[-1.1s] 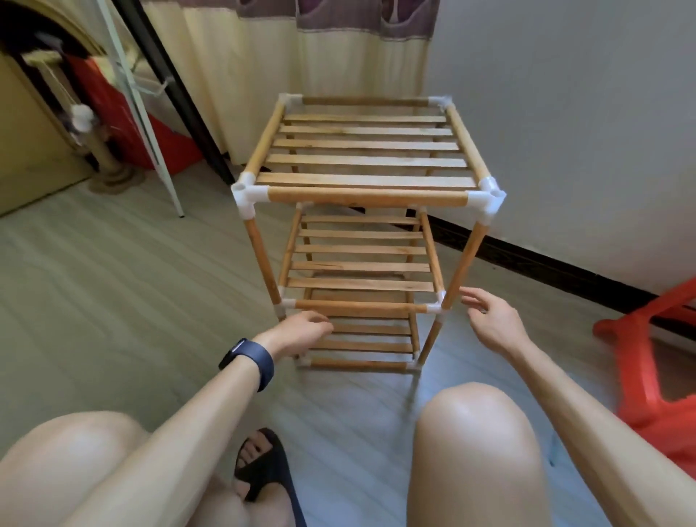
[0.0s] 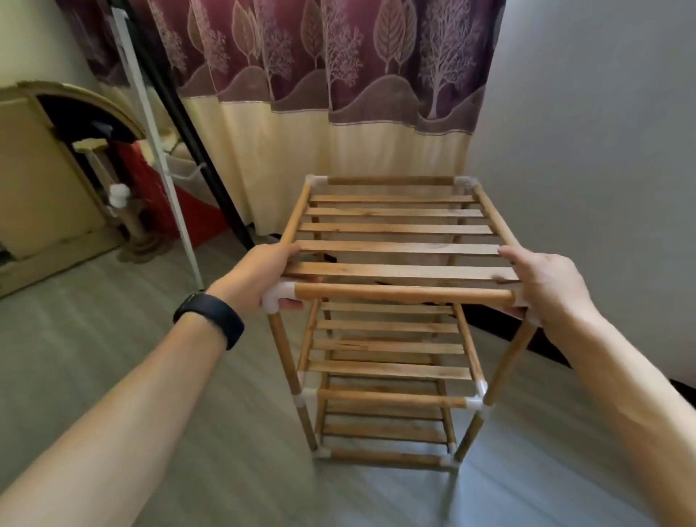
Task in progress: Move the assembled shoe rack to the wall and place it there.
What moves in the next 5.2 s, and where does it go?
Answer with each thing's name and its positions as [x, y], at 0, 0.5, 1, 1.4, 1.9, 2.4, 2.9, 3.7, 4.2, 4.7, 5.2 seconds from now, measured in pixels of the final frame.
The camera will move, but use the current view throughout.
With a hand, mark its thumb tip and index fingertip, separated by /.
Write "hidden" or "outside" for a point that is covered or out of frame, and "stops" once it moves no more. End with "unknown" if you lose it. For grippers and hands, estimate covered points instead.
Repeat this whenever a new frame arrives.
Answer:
wooden three-tier shoe rack: [391, 315] [380, 253] [432, 241] outside hidden hidden hidden hidden hidden hidden hidden
left hand: [302, 245]/[304, 255] [258, 263]/[276, 290] [315, 135]/[326, 158] outside unknown
right hand: [497, 242]/[497, 257] [516, 249]/[476, 295] [601, 154]/[563, 194] unknown

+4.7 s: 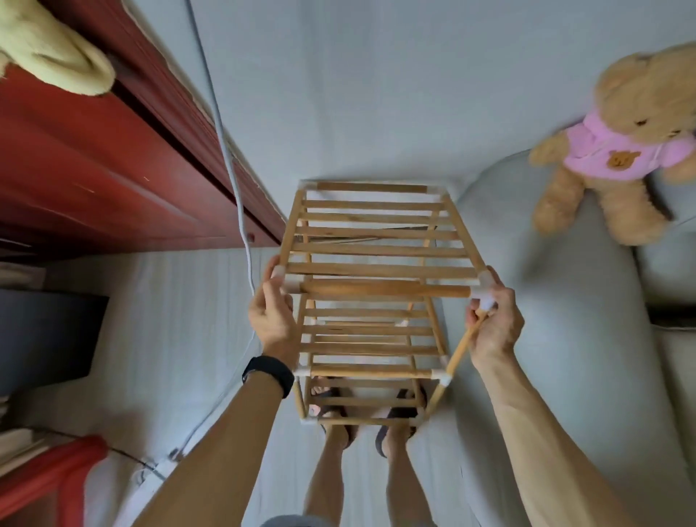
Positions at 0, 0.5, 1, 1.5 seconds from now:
wooden three-tier shoe rack: [372, 299] [395, 301] [391, 314] [391, 280]
left hand: [275, 271]/[285, 260] [313, 319]/[304, 308] [321, 358]/[296, 368] [363, 342]/[309, 316]
right hand: [486, 284]/[479, 274] [484, 314]/[482, 299] [467, 366]/[469, 373] [451, 338]/[480, 316]

